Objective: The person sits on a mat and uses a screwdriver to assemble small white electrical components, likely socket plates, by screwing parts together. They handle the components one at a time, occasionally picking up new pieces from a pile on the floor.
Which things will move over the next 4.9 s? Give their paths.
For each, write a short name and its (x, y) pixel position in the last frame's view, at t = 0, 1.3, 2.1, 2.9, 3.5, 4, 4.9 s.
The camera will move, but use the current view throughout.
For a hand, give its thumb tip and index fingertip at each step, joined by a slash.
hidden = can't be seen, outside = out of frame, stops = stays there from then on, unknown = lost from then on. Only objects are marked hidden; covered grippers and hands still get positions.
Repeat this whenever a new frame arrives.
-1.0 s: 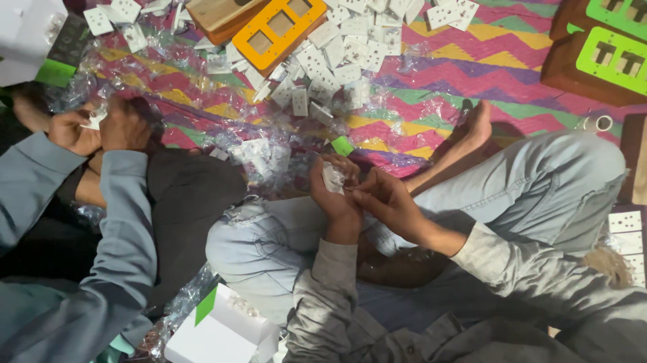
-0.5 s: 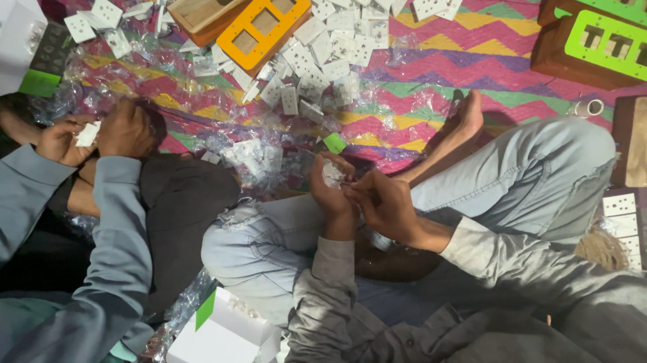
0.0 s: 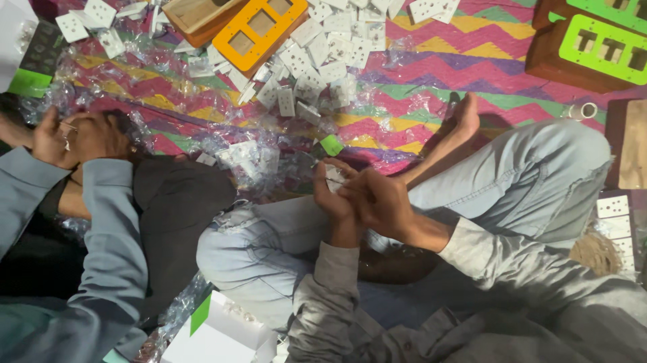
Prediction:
white socket plate: (335, 178) (347, 188) (337, 162) (362, 172) (357, 176) (345, 173) (385, 116)
left hand: (318, 165)/(333, 167) (316, 160)/(358, 176) (339, 154)/(351, 159) (349, 155)/(371, 156) (342, 155)/(367, 161) (328, 151)/(344, 164) (359, 96)/(379, 109)
right hand: (348, 190)/(354, 183) (367, 183)/(348, 174) (365, 174)/(356, 168) (402, 135)/(394, 128) (381, 137)/(389, 127) (360, 180)/(356, 156) (426, 155)/(426, 146)

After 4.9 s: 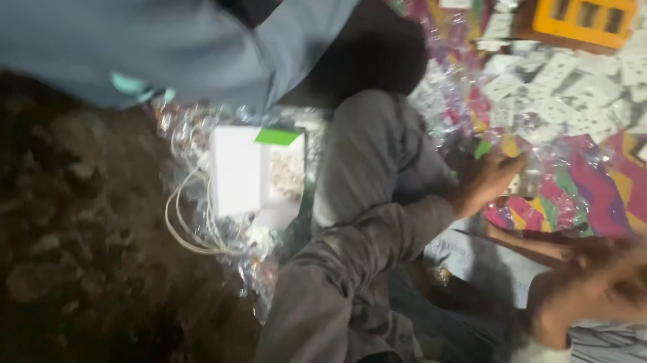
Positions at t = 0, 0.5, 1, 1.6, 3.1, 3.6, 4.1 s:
white socket plate: (524, 183) (537, 180) (499, 210) (487, 199) hidden hidden hidden
thin screwdriver: hidden (547, 229) (576, 231) (510, 206) hidden hidden (561, 208)
white socket plate: (495, 114) (495, 114) (495, 114) (495, 114) hidden (536, 171) (487, 181)
left hand: (533, 150)/(523, 174) (544, 158)/(526, 183) (525, 192)/(505, 197) (487, 167)/(480, 179) unknown
right hand: (601, 249)/(613, 245) (540, 191)/(524, 188) (559, 214)/(557, 214) (482, 209)/(498, 196) (476, 119)/(489, 106) (553, 170)/(550, 168) (554, 202)/(547, 191)

